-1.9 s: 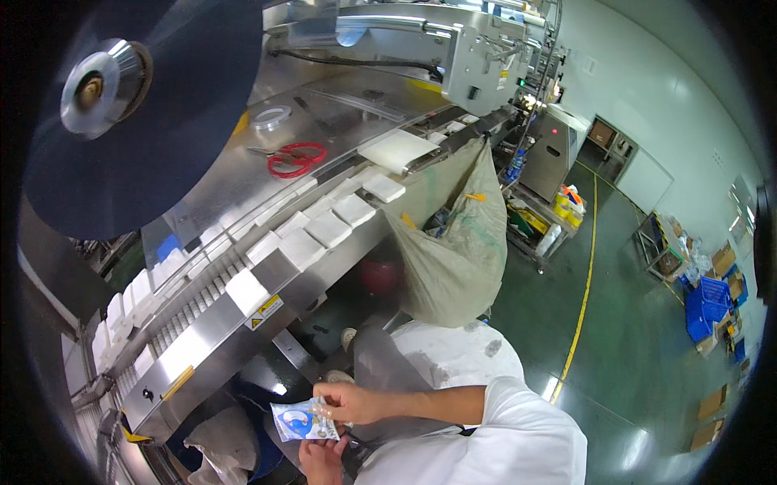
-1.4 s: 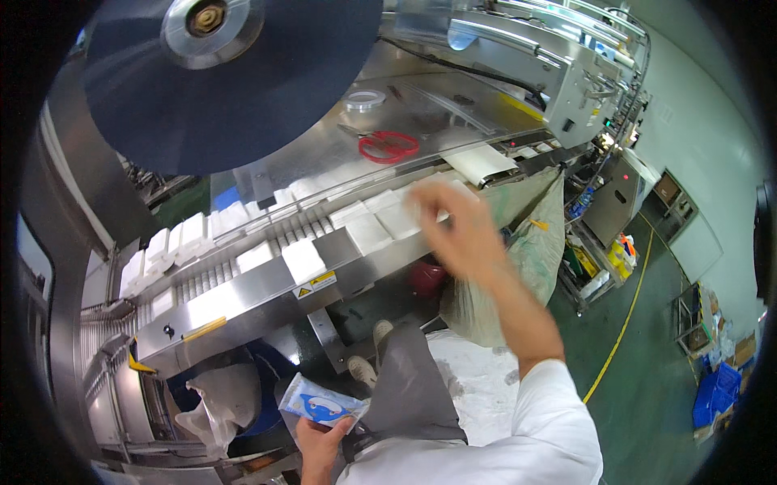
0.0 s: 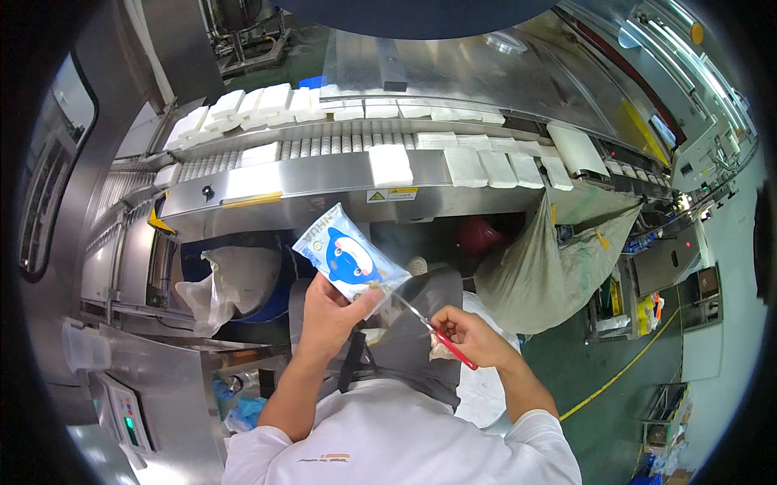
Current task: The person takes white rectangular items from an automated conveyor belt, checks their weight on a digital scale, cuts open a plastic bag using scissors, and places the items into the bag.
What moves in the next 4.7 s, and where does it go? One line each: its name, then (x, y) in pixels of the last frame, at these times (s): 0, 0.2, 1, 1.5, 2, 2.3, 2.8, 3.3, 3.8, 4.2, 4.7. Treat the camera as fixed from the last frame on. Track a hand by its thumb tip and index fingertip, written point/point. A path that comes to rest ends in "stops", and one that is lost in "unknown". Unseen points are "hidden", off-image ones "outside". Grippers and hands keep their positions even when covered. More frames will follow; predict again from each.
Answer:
red-handled scissors: (442, 338) (445, 339) (492, 72) (513, 83) stops
blue and white printed plastic packet: (350, 257) (353, 256) (368, 308) (380, 302) (415, 310) (416, 309) (404, 300) (406, 305) (397, 310) (418, 302) (405, 308)
white rectangular stack of wipes: hidden hidden hidden hidden hidden hidden hidden hidden hidden (430, 294) (423, 308)
small strip of plastic wrapper: hidden hidden hidden hidden hidden hidden (444, 334) (496, 274) (532, 219) hidden hidden
left hand: (378, 294)/(362, 269) (381, 294)/(364, 270) (383, 339)/(372, 314) (377, 328)/(384, 318) (411, 297)/(411, 288) (415, 276)/(417, 279) (380, 256)/(383, 258) (388, 261)/(396, 265) (379, 273)/(387, 277) (408, 266)/(413, 273) (401, 276)/(403, 284)
right hand: (432, 351)/(434, 331) (435, 351)/(437, 334) (498, 77)/(508, 78) (411, 333)/(403, 319) (433, 302)/(433, 295) (440, 312)/(438, 305) (448, 341)/(451, 337) (514, 285)/(517, 282) (533, 221)/(535, 212) (435, 304)/(439, 284) (438, 315)/(441, 308)

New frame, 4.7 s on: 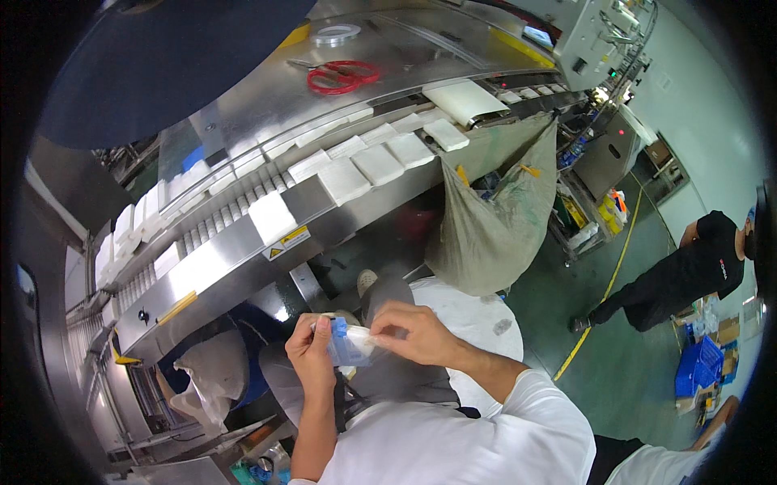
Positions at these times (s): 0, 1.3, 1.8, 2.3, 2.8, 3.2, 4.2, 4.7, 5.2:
blue and white printed plastic packet: (346, 346) (359, 369) (363, 371) (360, 384) (371, 383) (368, 378) (357, 377) stops
white rectangular stack of wipes: (362, 339) (411, 321) (391, 303) (401, 298) (393, 309) (387, 315) (385, 321) stops
left hand: (327, 319)/(333, 324) (394, 337)/(389, 331) (378, 315)/(384, 311) (384, 347)/(369, 315) (383, 333)/(376, 315) (383, 331)/(347, 300) (362, 328)/(348, 310) stops
right hand: (378, 340)/(378, 332) (427, 304)/(416, 299) (404, 332)/(396, 301) (417, 308)/(412, 286) (415, 322)/(407, 285) (412, 332)/(404, 290) (408, 337)/(396, 297) stops

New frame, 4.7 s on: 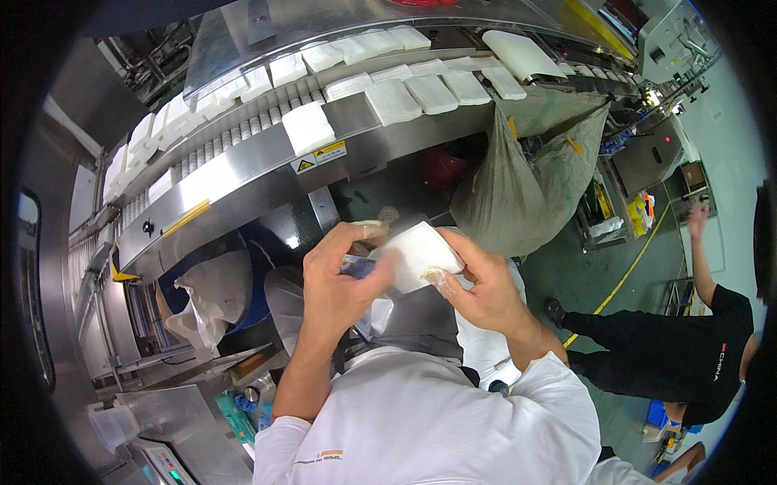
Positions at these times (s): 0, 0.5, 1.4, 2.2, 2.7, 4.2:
blue and white printed plastic packet: (374, 313) (375, 311) (373, 313) (324, 312) (314, 344) (322, 338)
white rectangular stack of wipes: (418, 256) (422, 260) (421, 261) (436, 229) (446, 207) (332, 106)
left hand: (391, 253)/(381, 234) (394, 257)/(382, 235) (384, 259)/(374, 234) (309, 259)/(304, 250) (294, 305)/(295, 307) (299, 299)/(302, 300)
right hand: (438, 278)/(435, 232) (438, 280)/(435, 233) (439, 282)/(435, 233) (466, 233)/(445, 210) (471, 216)/(430, 198) (352, 116)/(346, 107)

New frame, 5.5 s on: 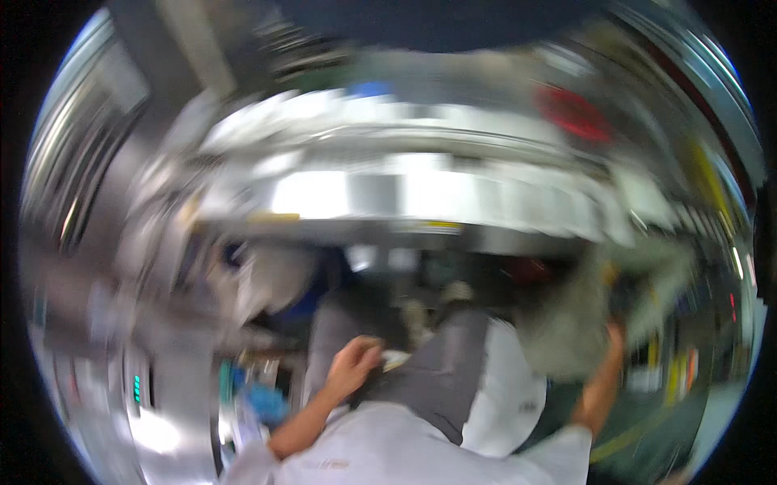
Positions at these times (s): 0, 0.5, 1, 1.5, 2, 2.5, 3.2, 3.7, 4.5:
left hand: (375, 351)/(379, 347) (345, 368)/(347, 373) (245, 368)/(242, 349) (219, 338)/(223, 327) (226, 338)/(233, 348) (308, 368)/(311, 362) (304, 370)/(316, 367) (302, 370)/(315, 366) (298, 369)/(305, 357)
right hand: (608, 314)/(609, 316) (503, 310)/(496, 307) (426, 332)/(424, 323) (434, 347)/(436, 342) (419, 354)/(424, 354) (405, 350)/(414, 344) (420, 354)/(425, 352) (408, 355)/(420, 352) (413, 353)/(419, 353)

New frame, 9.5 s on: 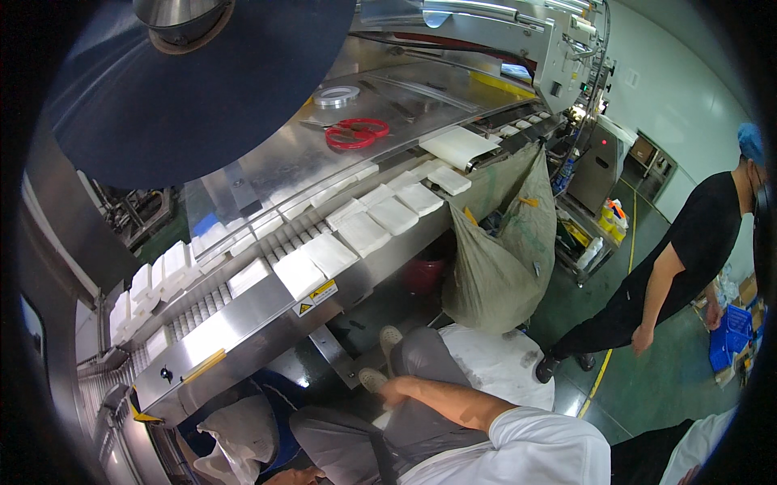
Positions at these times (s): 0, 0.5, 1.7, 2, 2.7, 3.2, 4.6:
right hand: (387, 408)/(388, 401) (388, 407)/(389, 401) (388, 409)/(394, 401) (389, 408)/(393, 401) (390, 408)/(394, 401) (353, 334)/(350, 315) (344, 276)/(337, 261)

